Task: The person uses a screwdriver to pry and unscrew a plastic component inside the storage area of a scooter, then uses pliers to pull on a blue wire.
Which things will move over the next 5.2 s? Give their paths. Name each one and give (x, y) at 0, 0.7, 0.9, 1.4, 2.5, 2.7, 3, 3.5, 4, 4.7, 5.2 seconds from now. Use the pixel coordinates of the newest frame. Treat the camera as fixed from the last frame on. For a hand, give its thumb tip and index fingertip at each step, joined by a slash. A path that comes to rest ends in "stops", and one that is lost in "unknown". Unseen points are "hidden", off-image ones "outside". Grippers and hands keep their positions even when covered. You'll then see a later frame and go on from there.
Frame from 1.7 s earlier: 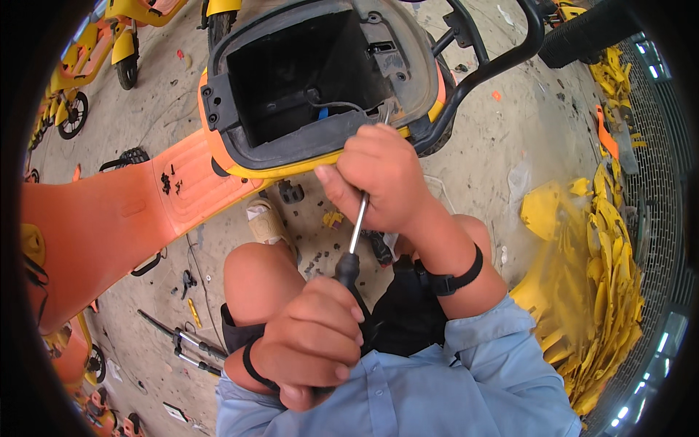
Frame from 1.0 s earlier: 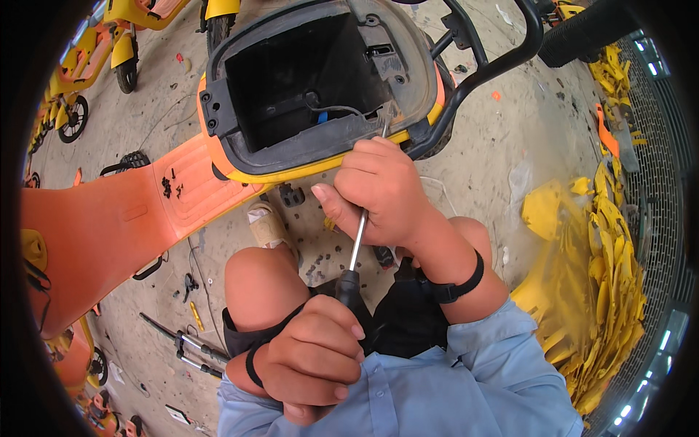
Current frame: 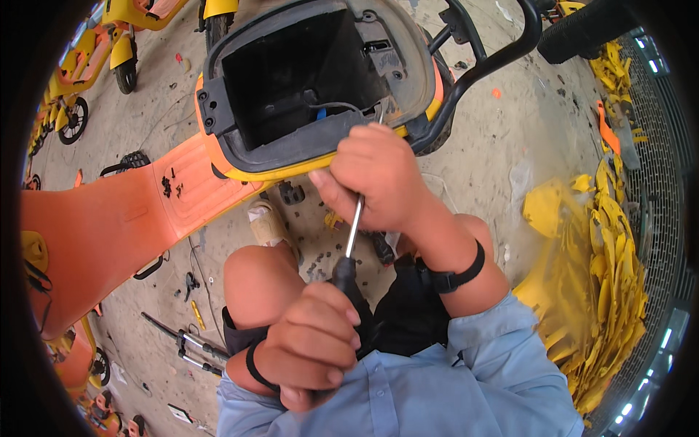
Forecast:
long screwdriver with black handle: (352, 243) (404, 226) (452, 212) (523, 179) (428, 42) (416, 28) (438, 24) (483, 27) (474, 23) (466, 18) (472, 21)
left hand: (292, 388)/(333, 376) (236, 331)/(267, 291) (323, 179)/(331, 158) (368, 131)/(354, 104) (395, 166)/(372, 118) (396, 165)/(373, 119) (395, 166)/(374, 120) (394, 166)/(373, 121) stops
right hand: (315, 176)/(352, 184) (380, 164)/(412, 177) (422, 147)/(432, 154) (533, 147)/(482, 172) (383, 9)/(396, 77) (369, 12)/(395, 75) (399, 1)/(400, 60) (451, 21)/(411, 8) (444, 21)/(408, 11) (435, 22)/(399, 16) (436, 23)/(402, 17)

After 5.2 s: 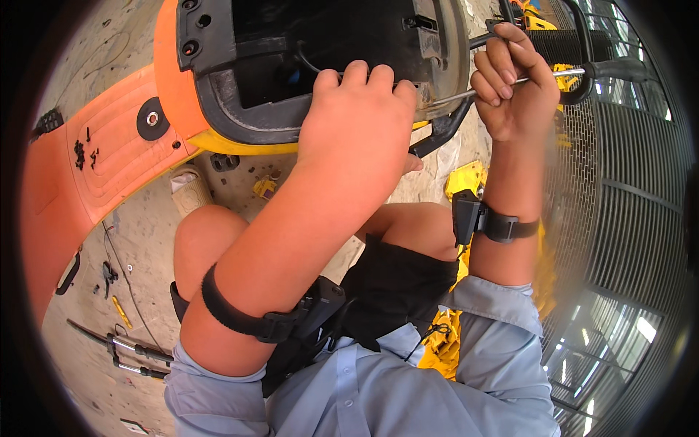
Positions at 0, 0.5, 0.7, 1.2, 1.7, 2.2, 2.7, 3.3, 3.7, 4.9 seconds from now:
long screwdriver with black handle: (558, 74) (553, 82) (547, 84) (540, 82) (540, 89) (525, 79) (513, 99) (497, 95) (478, 103) (482, 123)
left hand: (399, 159)/(394, 95) (365, 137)/(352, 69) (351, 137)/(337, 70) (347, 147)/(333, 83) (339, 149)/(333, 86) (335, 149)/(328, 83) (300, 149)/(293, 69) (158, 91)/(152, 53) (160, 95)/(153, 57) unknown
right hand: (518, 48)/(498, 26) (512, 51)/(494, 29) (509, 52)/(493, 29) (502, 52)/(483, 30) (507, 62)/(486, 35) (478, 52)/(447, 19) (495, 65)/(469, 31) (458, 51)/(425, 25) (407, 50)/(368, 25) (392, 66)/(355, 47)

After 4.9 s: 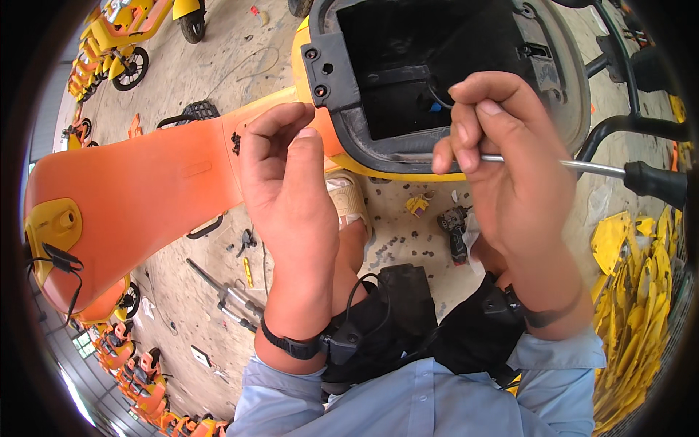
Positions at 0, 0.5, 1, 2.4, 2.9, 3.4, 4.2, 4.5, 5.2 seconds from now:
long screwdriver with black handle: (579, 166) (562, 203) (529, 240) hidden (621, 153) (664, 197) (625, 199) (545, 265) (517, 222)
right hand: (485, 105)/(448, 89) (468, 128)/(434, 110) (449, 151)/(421, 136) unknown

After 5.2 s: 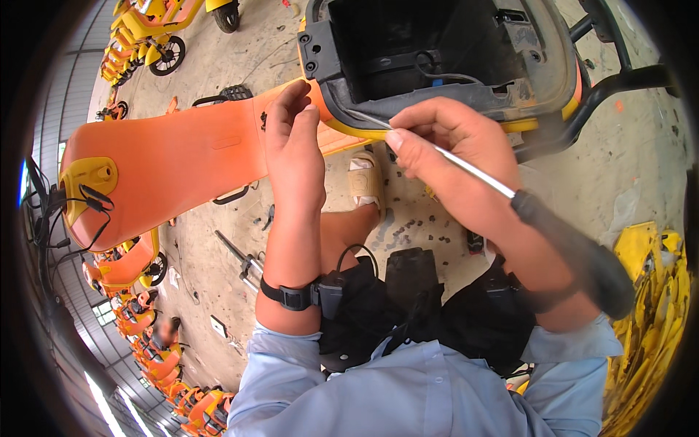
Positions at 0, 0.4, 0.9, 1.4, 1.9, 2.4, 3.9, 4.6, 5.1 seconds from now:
long screwdriver with black handle: (486, 178) (534, 134) (525, 107) (528, 98) (545, 108) (527, 121) (510, 117) (482, 151) (469, 155)
small black screw: hidden hidden hidden (283, 95) (416, 114) hidden hidden hidden hidden
left hand: (307, 105)/(300, 83) (301, 108)/(296, 82) (302, 98)/(289, 74) (286, 101)/(280, 76) (400, 123)/(412, 97) (353, 101)/(358, 82) (312, 73)/(296, 60) (314, 73)/(298, 60) (309, 80)/(298, 64)
right hand: (396, 137)/(393, 130) (438, 118)/(432, 122) (429, 94)/(427, 108) (424, 87)/(424, 106) (432, 106)/(431, 107) (626, 103)/(588, 110) (597, 98)/(571, 107) (577, 165)/(553, 173) (547, 184)/(510, 177)

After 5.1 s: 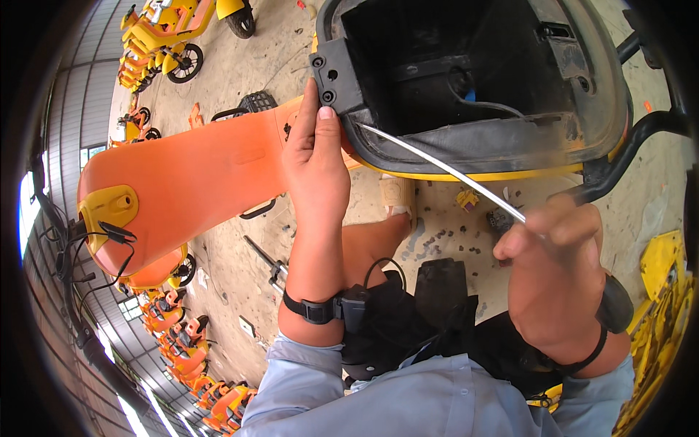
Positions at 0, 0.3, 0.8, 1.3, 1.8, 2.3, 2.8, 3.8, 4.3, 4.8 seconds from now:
long screwdriver with black handle: (509, 210) (513, 213) (534, 182) (537, 140) (362, 63) (271, 68) (312, 131) (202, 218) (212, 207) (183, 254)
left hand: (329, 107)/(315, 85) (330, 113)/(316, 86) (333, 109)/(319, 78) (341, 110)/(329, 66) (335, 105)/(332, 61) (325, 91)/(336, 65) (324, 74)/(336, 58) (329, 77)/(343, 61) (331, 77)/(341, 60) (324, 83)/(337, 66)
right hand: (586, 250)/(550, 237) (587, 254)/(556, 236) (645, 232)/(596, 210) (674, 207)/(611, 177) unknown

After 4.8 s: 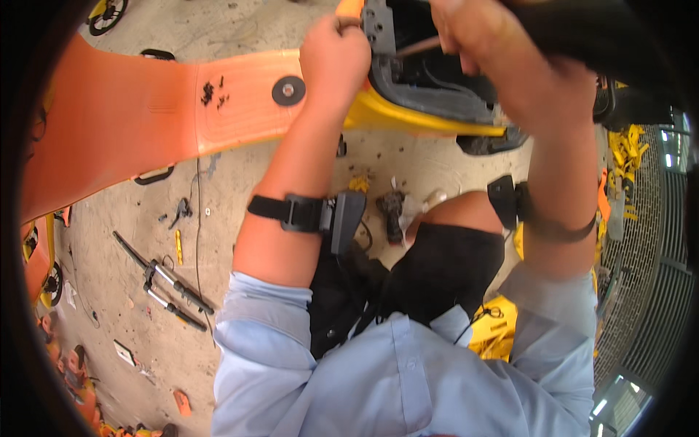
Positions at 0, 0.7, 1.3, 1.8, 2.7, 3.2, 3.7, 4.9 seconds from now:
long screwdriver with black handle: (453, 38) (484, 46) (484, 46) (548, 84) (550, 119) (499, 168) (453, 173) (520, 158)
left hand: (349, 32)/(354, 27) (356, 33)/(360, 26) (357, 33)/(364, 26) (339, 41)/(345, 27) (352, 93)/(345, 83) (355, 64)/(347, 79) (363, 59)/(356, 64) (366, 70)/(360, 67)
right hand: outside/(480, 37) (473, 10)/(491, 42) (480, 13)/(493, 47) (627, 99)/(594, 96) (624, 225)/(603, 190) (507, 217)/(517, 200) (459, 218)/(468, 210) (552, 233)/(548, 214)

